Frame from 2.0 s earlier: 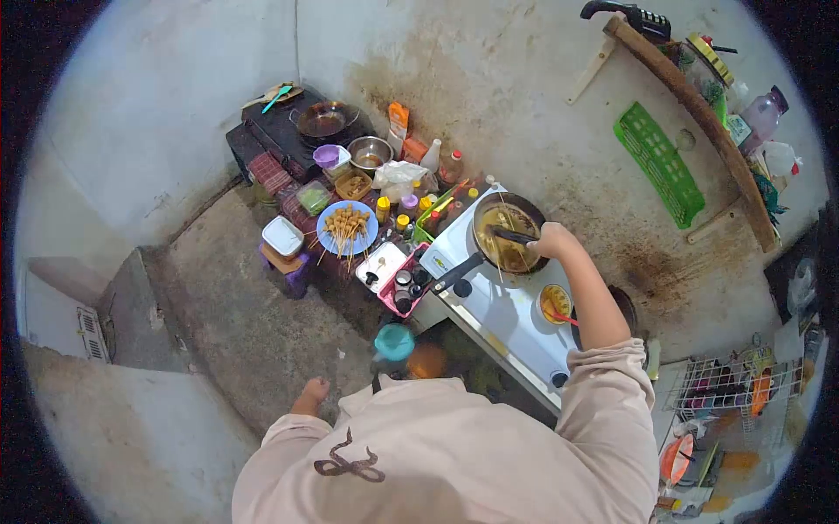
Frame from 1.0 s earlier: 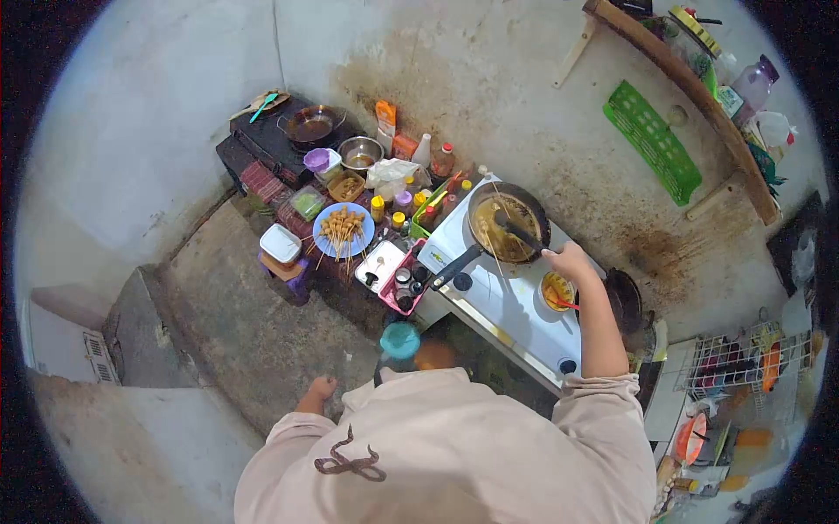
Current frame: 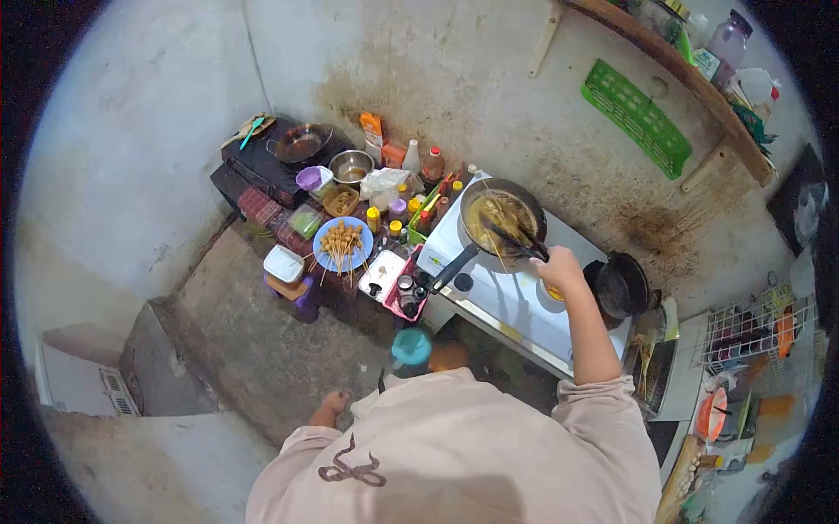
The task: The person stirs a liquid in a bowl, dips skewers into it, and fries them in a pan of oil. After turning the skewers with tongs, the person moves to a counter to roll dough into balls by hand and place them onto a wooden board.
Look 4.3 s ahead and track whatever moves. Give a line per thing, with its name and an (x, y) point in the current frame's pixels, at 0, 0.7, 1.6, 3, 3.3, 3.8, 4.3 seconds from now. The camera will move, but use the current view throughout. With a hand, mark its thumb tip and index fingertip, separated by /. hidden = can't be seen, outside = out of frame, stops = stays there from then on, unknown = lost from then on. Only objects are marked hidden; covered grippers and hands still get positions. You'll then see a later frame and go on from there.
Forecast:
black metal tongs: (516, 237) (533, 256) (509, 234) (591, 293) (582, 290) (588, 293) (579, 289)
bamboo skewer with battered balls: hidden hidden (492, 235) (563, 291) (556, 297) stops
left hand: (350, 396)/(344, 396) (359, 383)/(351, 383) (344, 401)/(341, 401) (350, 391)/(344, 390) (363, 372)/(357, 372) (364, 381)/(359, 381) (364, 380)/(358, 380)
right hand: (535, 260)/(551, 264) (548, 279)/(552, 296) (515, 260)/(529, 263) (612, 302)/(620, 316) (595, 291)/(607, 303) (604, 296)/(615, 306) (601, 307)/(602, 303)

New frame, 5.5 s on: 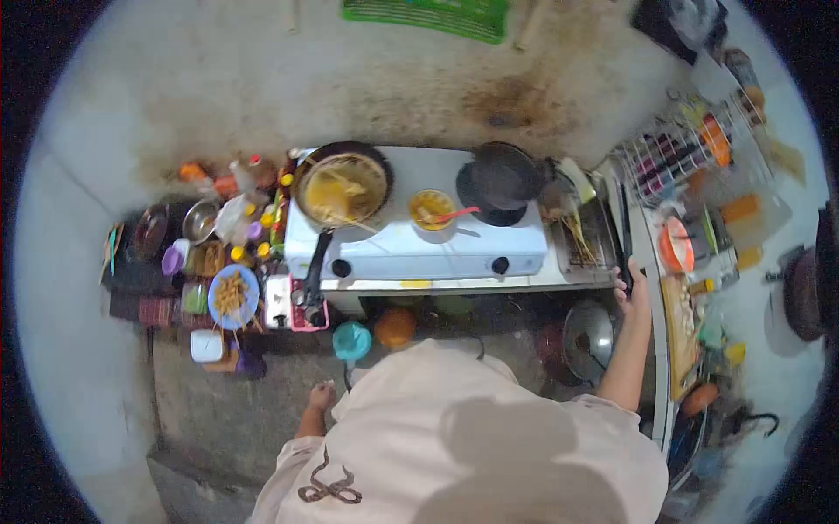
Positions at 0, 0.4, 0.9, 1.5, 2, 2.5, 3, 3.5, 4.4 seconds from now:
black metal tongs: (621, 238) (600, 251) stops
bamboo skewer with battered balls: (431, 231) (431, 231) (431, 231) (431, 231) (431, 231) (431, 231) (431, 231) (431, 231) (452, 228)
left hand: (329, 383)/(333, 386) (372, 372)/(369, 372) (438, 315)/(434, 318) (410, 326)/(409, 329) (357, 364)/(362, 368) (349, 348)/(352, 352) (354, 358)/(358, 362) (353, 378)/(356, 377) (355, 392)/(357, 392)
right hand: (633, 258)/(624, 264) (603, 266)/(615, 271) (609, 253)/(623, 255) (467, 203)/(469, 200) (463, 210)/(461, 209) (468, 214)/(465, 211) (470, 211)/(466, 209) (467, 239)/(468, 248) (482, 255)/(480, 258)

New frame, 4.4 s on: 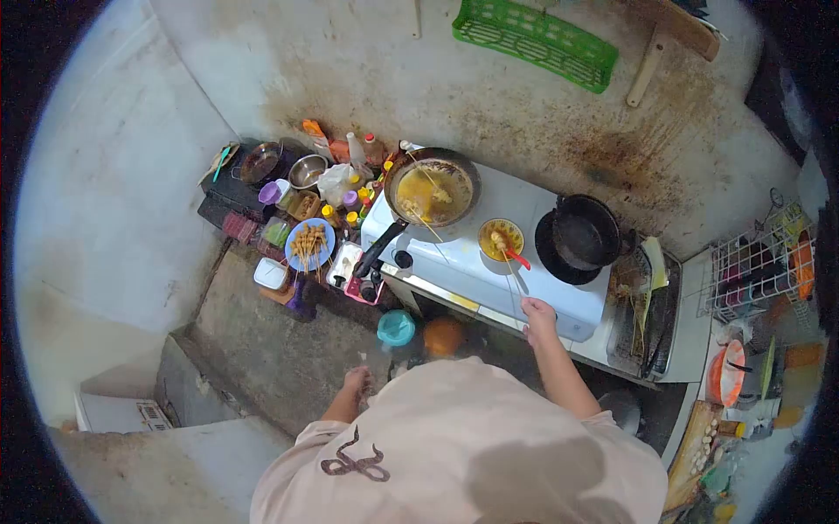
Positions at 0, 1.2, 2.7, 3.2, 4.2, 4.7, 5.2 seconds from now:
black metal tongs: (652, 348) (652, 348) (652, 348) (660, 346) (453, 207) (444, 197) (414, 196)
bamboo skewer with battered balls: (510, 263) (454, 223) (431, 213) (431, 213) (431, 213) (431, 204) (426, 204)
left hand: (366, 368)/(368, 369) (359, 351)/(361, 356) (436, 389)/(433, 390) (434, 382)/(434, 387) (356, 365)/(358, 368) (345, 371)/(345, 377) (345, 381)/(346, 382)
right hand: (523, 300)/(522, 302) (473, 262)/(474, 264) (649, 358)/(663, 358) (651, 362)/(663, 365) (465, 230)/(479, 219) (455, 217)/(474, 206) (423, 209)/(438, 200)

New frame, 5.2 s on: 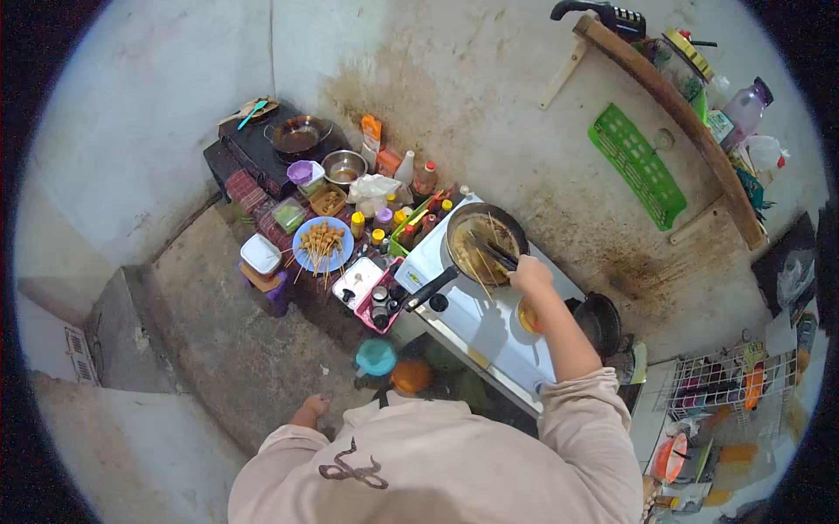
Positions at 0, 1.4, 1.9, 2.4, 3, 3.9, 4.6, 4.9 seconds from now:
black metal tongs: (499, 257) (519, 265) (550, 283) (648, 408) (634, 430) (646, 435) (658, 446) (663, 452)
left hand: (329, 402)/(327, 402) (328, 404)/(323, 404) (354, 382)/(347, 382) (448, 426)/(437, 423) (516, 452)/(513, 451) (631, 458)/(634, 457) (671, 452)/(674, 448) (675, 455)/(678, 451)
right hand: (511, 274)/(523, 271) (528, 292)/(541, 289) (557, 311)/(555, 311) (646, 435)/(638, 434) (619, 448)/(626, 447) (626, 448)/(629, 448) outside outside

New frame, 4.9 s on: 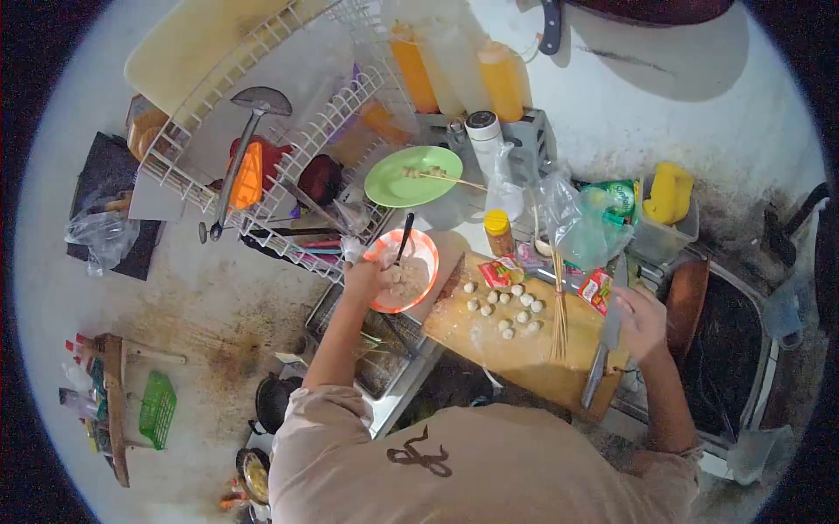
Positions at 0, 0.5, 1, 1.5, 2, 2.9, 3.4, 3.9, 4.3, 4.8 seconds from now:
left hand: (386, 280)/(381, 272) (380, 275)/(374, 256) (368, 274)/(361, 257) (371, 272)/(371, 261) (338, 244)/(358, 234) (383, 297)/(438, 279) (448, 321)/(510, 298) unknown
right hand: (624, 304)/(619, 290) (377, 273)/(372, 251) (376, 267)/(373, 256) (380, 260)/(379, 252) (377, 244)/(376, 244) (405, 340)/(390, 299) (457, 375)/(452, 341) (498, 402)/(515, 331) (515, 386)/(527, 319) (489, 397)/(476, 347)

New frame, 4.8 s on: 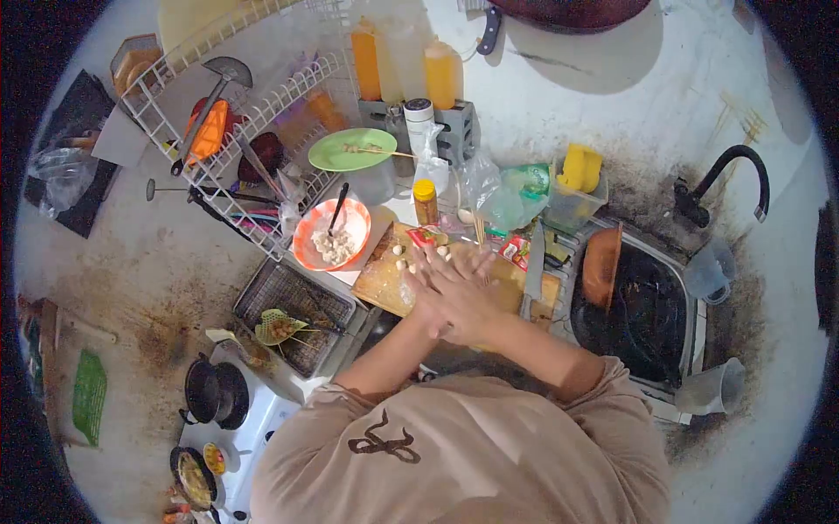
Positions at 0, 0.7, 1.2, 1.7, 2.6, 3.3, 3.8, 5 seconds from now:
small white dough ball: hidden hidden (410, 261) hidden hidden hidden (445, 300) hidden
right hand: (429, 320)/(416, 263) (409, 303)/(400, 244) (399, 239)/(428, 199) (411, 258)/(413, 229) (434, 289)/(449, 253) (423, 284)/(453, 258) (473, 289)/(489, 266) (407, 283)/(410, 264)

